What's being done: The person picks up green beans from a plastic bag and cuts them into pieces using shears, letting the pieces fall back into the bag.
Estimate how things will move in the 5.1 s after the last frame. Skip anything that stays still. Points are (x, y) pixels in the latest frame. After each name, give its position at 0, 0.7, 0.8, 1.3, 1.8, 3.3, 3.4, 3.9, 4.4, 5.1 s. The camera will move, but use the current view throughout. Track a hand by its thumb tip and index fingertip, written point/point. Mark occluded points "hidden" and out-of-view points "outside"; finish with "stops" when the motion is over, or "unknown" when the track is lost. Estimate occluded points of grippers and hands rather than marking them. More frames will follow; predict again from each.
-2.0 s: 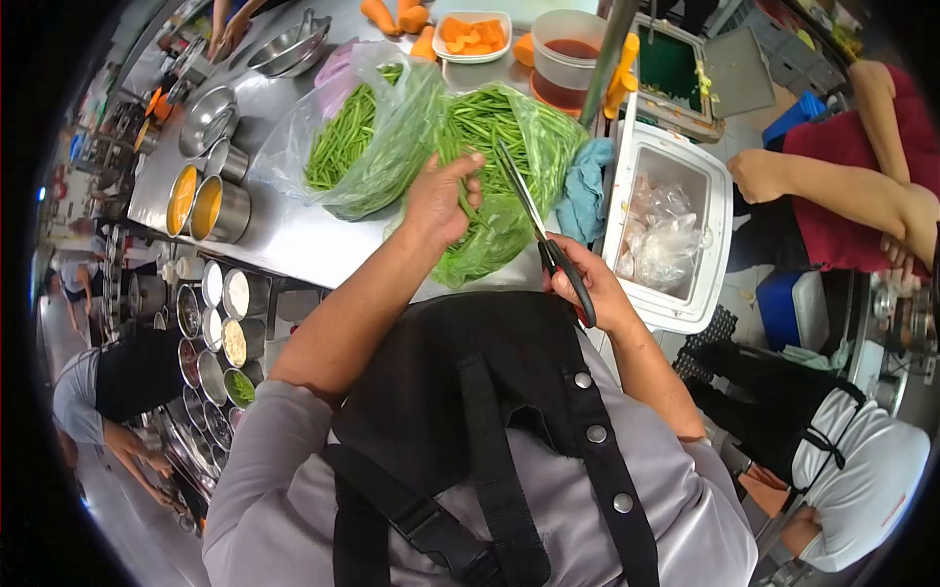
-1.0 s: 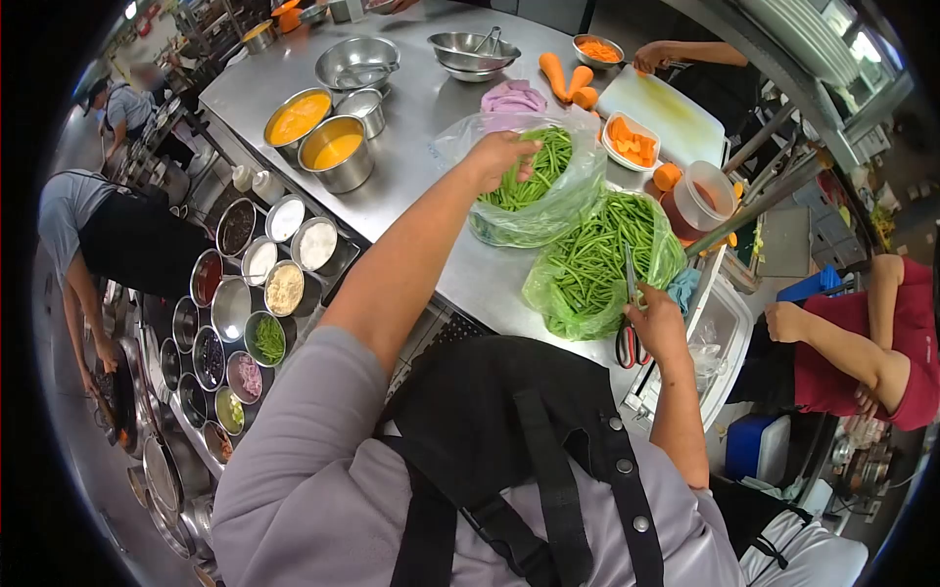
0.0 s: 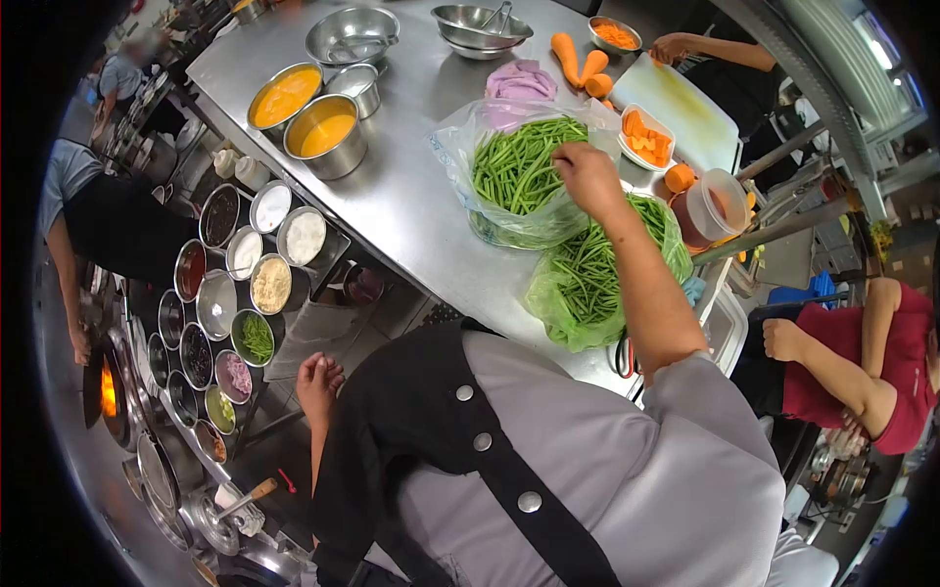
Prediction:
clear plastic bag of green beans: (524, 173) (524, 173) (524, 173) (524, 173) (524, 173) (539, 173) (547, 175) (543, 176) stops
left hand: (320, 355)/(319, 350) (331, 372)/(330, 368) (327, 377)/(326, 373) (330, 346)/(330, 340) (463, 172)/(442, 161) (489, 195)/(488, 177) (522, 194)/(528, 180) (498, 249)/(505, 231) (407, 303)/(405, 285) (372, 483)/(373, 485)
right hand: (554, 160)/(551, 151) (533, 190)/(526, 178) (522, 203)/(515, 188) (522, 303)/(516, 282) (615, 350)/(618, 329) (588, 199)/(590, 197) (603, 212)/(605, 209) (635, 222)/(638, 219) (522, 223)/(520, 208) (371, 306)/(358, 295)

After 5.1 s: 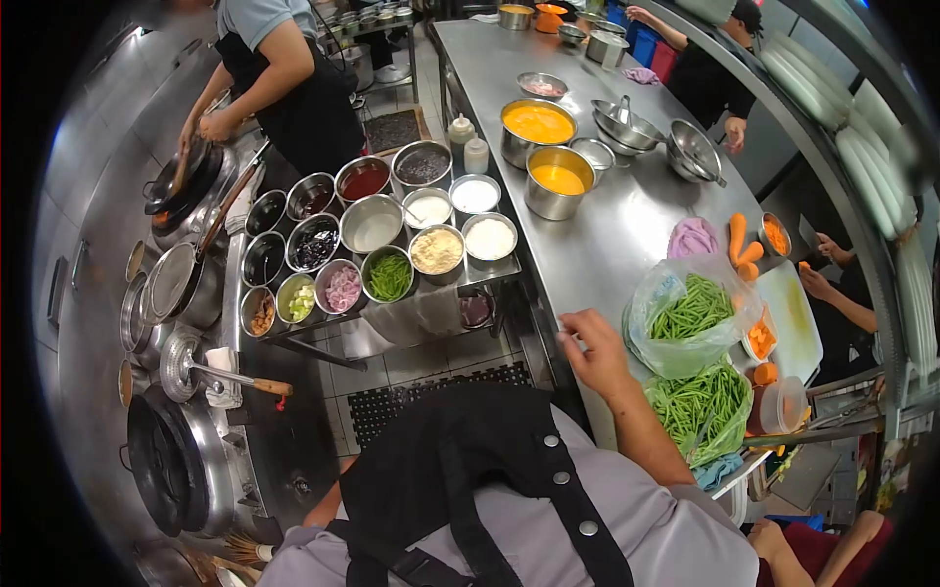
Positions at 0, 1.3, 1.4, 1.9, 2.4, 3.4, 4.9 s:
black and red kitchen shears: hidden (699, 468) (701, 467) (728, 496) (708, 496) (710, 497) (726, 493)
left hand: (367, 459)/(365, 461) (641, 384)/(646, 375) (685, 401)/(691, 390) (681, 437)/(698, 421) (716, 406)/(717, 394) (706, 412)/(709, 403) (708, 423)/(710, 419)
right hand: (568, 329)/(567, 315) (677, 483)/(698, 471) (671, 485)/(696, 473) (688, 511)/(696, 489) (679, 506)/(682, 494) (691, 512)/(685, 501) (695, 505)/(692, 486)

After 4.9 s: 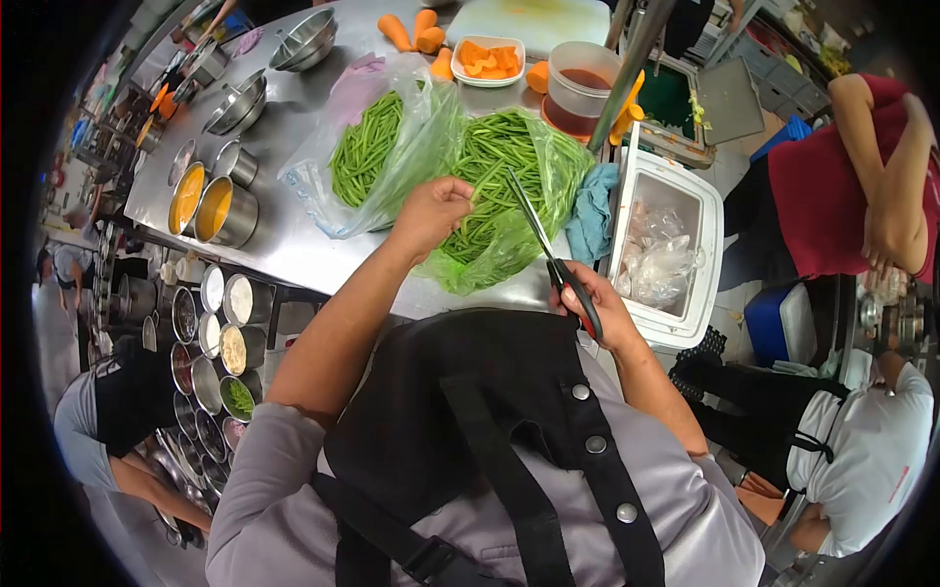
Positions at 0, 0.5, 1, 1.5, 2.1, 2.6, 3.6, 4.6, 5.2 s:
black and red kitchen shears: (551, 255) (555, 253) (555, 253) (550, 262) (559, 277) (562, 262) (551, 249) (565, 280) (551, 253)
small bunch of green beans: (479, 188) (476, 197) (464, 192) (485, 187) hidden hidden (485, 193) (496, 197) (476, 192)
left hand: (471, 203)/(474, 195) (465, 206)/(470, 197) (466, 201)/(469, 192) (479, 185)/(471, 176) (442, 183)/(447, 180) (450, 199)/(452, 189) (490, 204)/(490, 201) (493, 189)/(494, 187) (495, 197)/(489, 191)
right hand: (560, 288)/(549, 264) (556, 277)/(549, 261) (553, 274)/(549, 264) (560, 288)/(545, 268) (559, 299)/(554, 285) (562, 291)/(561, 270) (551, 274)/(544, 255) (563, 300)/(559, 288) (567, 277)/(542, 258)

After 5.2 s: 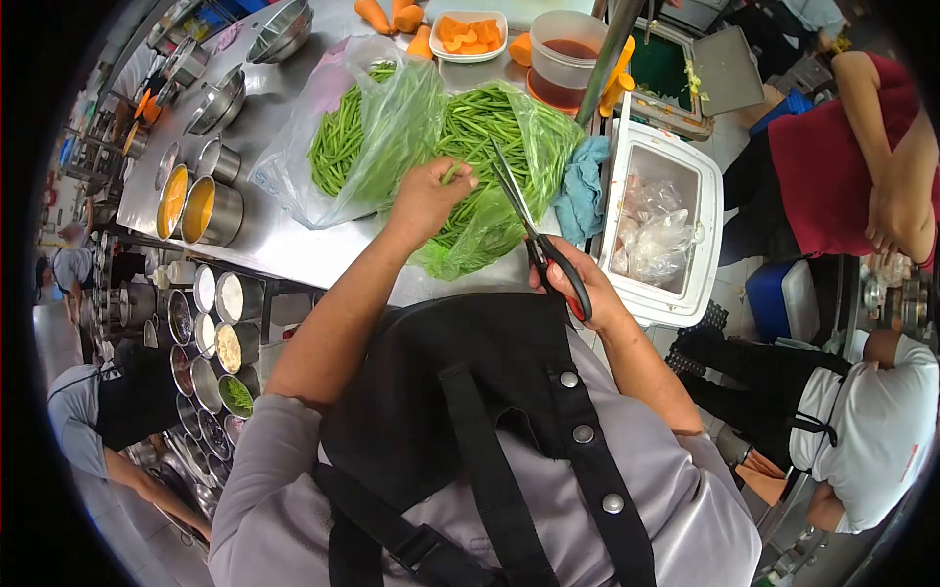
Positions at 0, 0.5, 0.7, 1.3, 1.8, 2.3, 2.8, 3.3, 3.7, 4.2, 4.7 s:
black and red kitchen shears: (535, 236) (537, 252) (532, 246) (547, 259) (543, 245) (541, 235) (533, 240) (548, 255) (551, 263) (540, 243) (531, 238)
small bunch of green beans: (454, 173) (432, 159) (445, 163) (480, 143) (449, 165) (448, 172) (434, 153) (414, 156) (439, 165) (414, 172) (431, 183)
left hand: (475, 178)/(468, 172) (455, 158)/(448, 151) (468, 165)/(460, 155) (492, 145)/(485, 140) (470, 176)/(458, 171) (466, 178)/(456, 170) (461, 145)/(447, 143) (426, 148)/(427, 145) (452, 173)/(444, 165) (437, 167)/(434, 168) (445, 181)/(439, 175)
right hand: (551, 262)/(526, 240) (547, 286)/(537, 256) (538, 281)/(528, 250) (552, 280)/(544, 266) (557, 273)/(537, 254) (540, 260)/(532, 245) (546, 276)/(528, 243) (546, 277)/(542, 262) (552, 288)/(547, 268) (556, 269)/(532, 250) (533, 267)/(525, 245)

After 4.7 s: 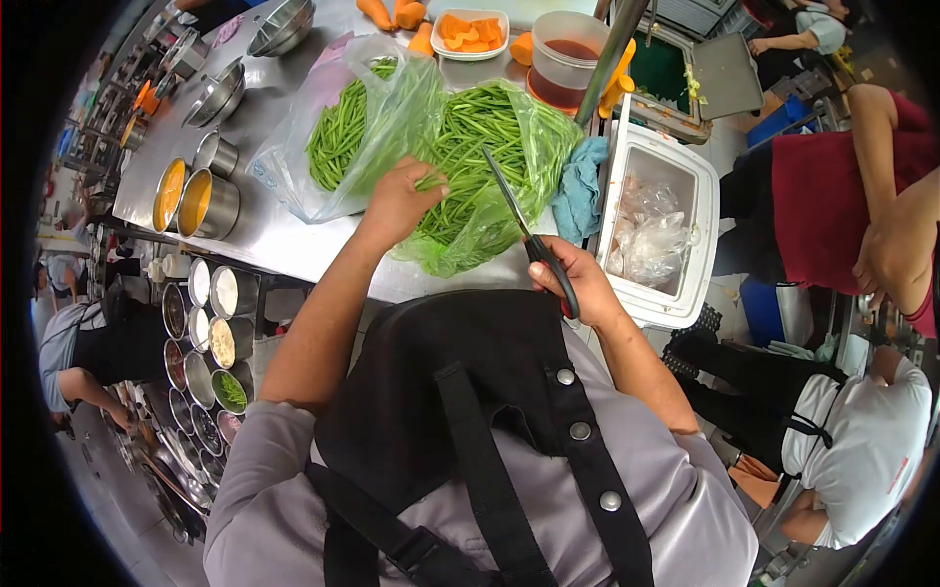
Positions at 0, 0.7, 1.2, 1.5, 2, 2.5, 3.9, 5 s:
black and red kitchen shears: (529, 236) (525, 241) (544, 252) (552, 247) (552, 269) (543, 260) (557, 229) (503, 318)
small bunch of green beans: (430, 179) (443, 168) (323, 105) hidden hidden hidden hidden hidden
left hand: (444, 178)/(438, 171) (462, 166)/(449, 157) (327, 101)/(326, 98) (435, 155)/(436, 136) (455, 198)/(459, 174) (450, 177)/(451, 155) (466, 188)/(469, 159) (420, 271)/(433, 256)
right hand: (530, 264)/(523, 243) (537, 278)/(521, 243) (544, 275)/(539, 260) (557, 270)/(548, 253) (551, 291)/(551, 276) (540, 280)/(539, 270) (547, 264)/(556, 231) (493, 331)/(495, 331)

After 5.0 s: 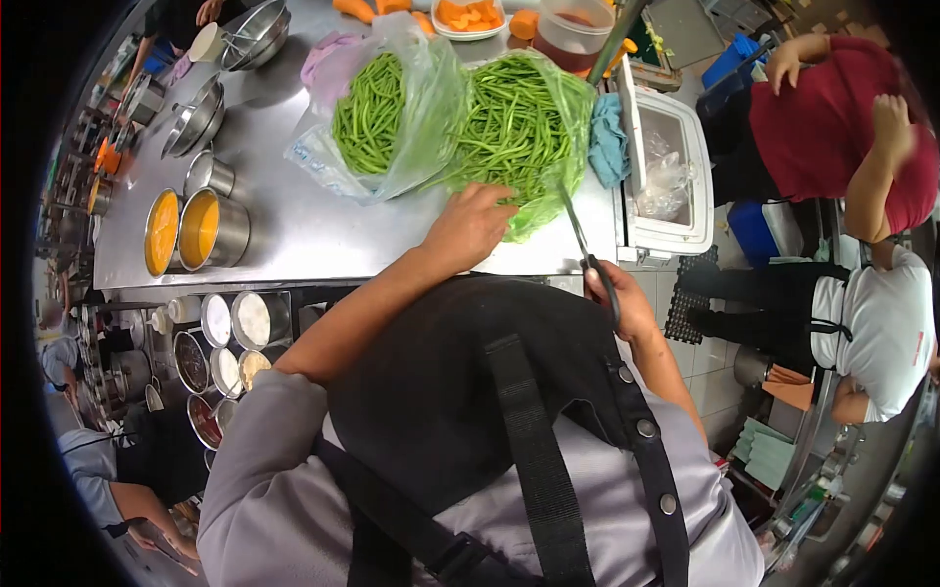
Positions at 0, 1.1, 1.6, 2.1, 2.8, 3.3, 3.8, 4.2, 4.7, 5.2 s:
black and red kitchen shears: (586, 255) (611, 224) (612, 213) (614, 211) (614, 215) (612, 219) (602, 191) (597, 196) (597, 196) (597, 184)
green bean: hidden hidden hidden hidden hidden (496, 133) (517, 188) (513, 185) (519, 167) (484, 150)
left hand: (502, 227)/(512, 210) (412, 206)/(411, 204) (508, 163)/(508, 143) (479, 141)/(467, 130) (481, 141)/(477, 132) (498, 141)/(489, 146) (527, 165)/(524, 171) (521, 165)/(518, 172) (522, 152)/(522, 154) (490, 122)/(490, 119)
right hand: (584, 268)/(577, 272) (619, 248)/(610, 234) (618, 230)/(608, 225) (621, 228)/(614, 225) (620, 228)/(610, 228) (621, 246)/(609, 224) (617, 215)/(593, 190) (607, 220)/(593, 197) (610, 217)/(593, 206) (619, 210)/(596, 188)

